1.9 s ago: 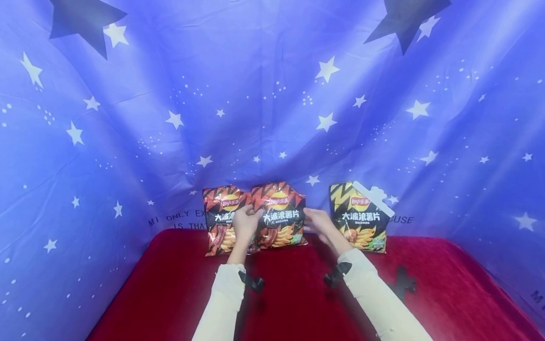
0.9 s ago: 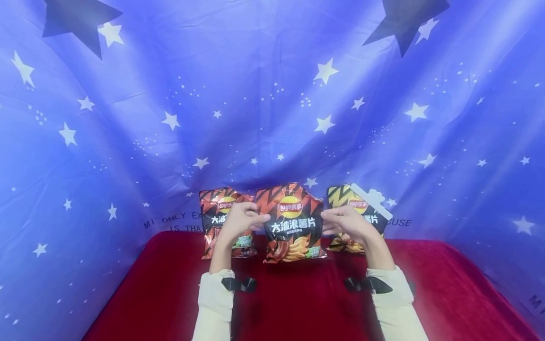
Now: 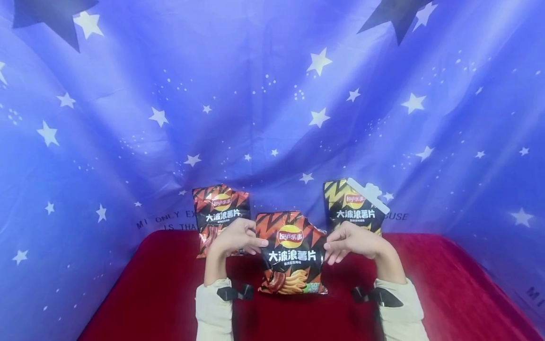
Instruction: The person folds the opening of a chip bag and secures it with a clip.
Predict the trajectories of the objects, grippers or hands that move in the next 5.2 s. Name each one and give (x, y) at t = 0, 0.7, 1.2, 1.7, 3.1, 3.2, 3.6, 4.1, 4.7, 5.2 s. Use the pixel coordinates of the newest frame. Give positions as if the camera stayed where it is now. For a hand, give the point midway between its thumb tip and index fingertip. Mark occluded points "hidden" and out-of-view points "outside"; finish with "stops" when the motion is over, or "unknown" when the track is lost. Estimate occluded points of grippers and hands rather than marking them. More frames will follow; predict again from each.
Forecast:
left hand: (265, 241) (263, 240) (271, 230) (299, 213) (301, 219) (300, 219) (298, 218) (294, 217) stops
right hand: (332, 254) (332, 255) (328, 246) (325, 245) (325, 243) (325, 242) (323, 238) stops

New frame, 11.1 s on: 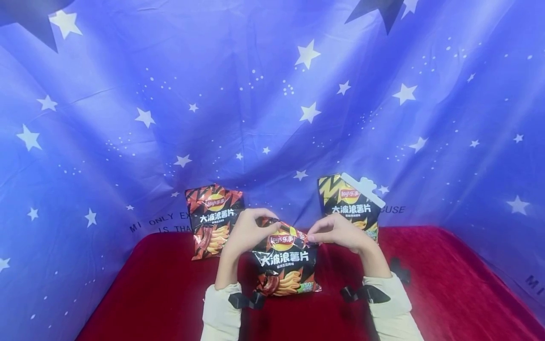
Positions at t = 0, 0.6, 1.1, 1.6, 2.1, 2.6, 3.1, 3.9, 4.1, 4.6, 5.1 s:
black bag clip: (400, 272) (400, 272) (400, 272) (400, 272) (400, 272) (400, 272) (397, 277) (392, 273) (392, 263) (352, 209) (339, 209)
right hand: (315, 240) (315, 237) (315, 238) (346, 204) (384, 224) (409, 261) (413, 274) (406, 267) (403, 257) (360, 205) (350, 199)

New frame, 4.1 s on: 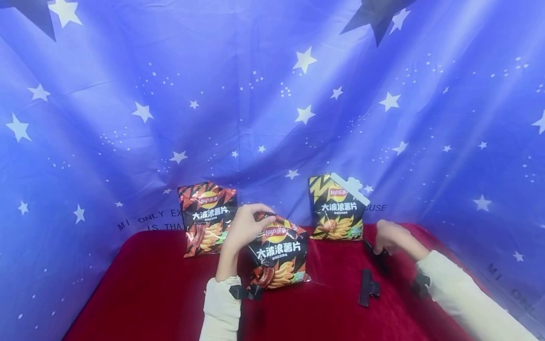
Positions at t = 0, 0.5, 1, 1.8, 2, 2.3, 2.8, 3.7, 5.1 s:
black bag clip: (376, 256) (342, 206) (330, 205) (312, 211) (313, 211) (314, 211) (312, 214) (305, 221) (298, 223)
right hand: (386, 251) (349, 202) (340, 196) (324, 205) (325, 204) (325, 203) (322, 206) (313, 212) (306, 214)

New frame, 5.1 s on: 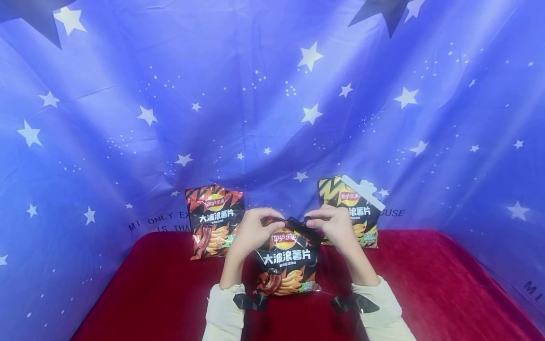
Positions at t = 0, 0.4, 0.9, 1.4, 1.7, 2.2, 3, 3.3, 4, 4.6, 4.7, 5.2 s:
left hand: (293, 223) (293, 223) (294, 223) (295, 223) (295, 223) (295, 223) (295, 225) (295, 225) (296, 224) (294, 221) (293, 220) (278, 212)
right hand: (313, 220) (313, 220) (312, 220) (311, 220) (311, 221) (308, 223) (307, 225) (307, 226) (307, 225) (317, 239) (317, 242) (318, 243)

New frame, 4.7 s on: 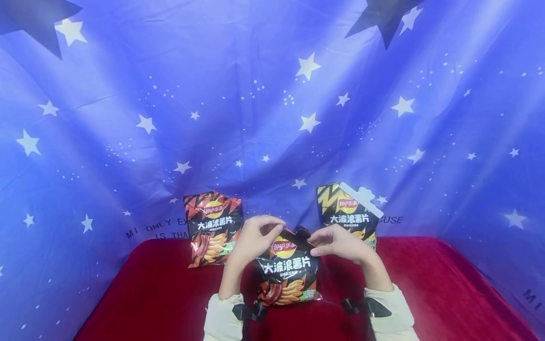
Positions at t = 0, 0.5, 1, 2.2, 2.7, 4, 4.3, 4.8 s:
red and black chip bag: (287, 266) (287, 266) (285, 265) (292, 226) (292, 218) (297, 222) stops
black bag clip: (299, 239) (299, 238) (299, 237) (305, 203) (306, 195) (308, 201) stops
left hand: (292, 227) (276, 219) (260, 250) (268, 211) (272, 208) (281, 214) stops
right hand: (316, 249) (317, 250) (317, 249) (326, 211) (324, 204) (327, 212) stops

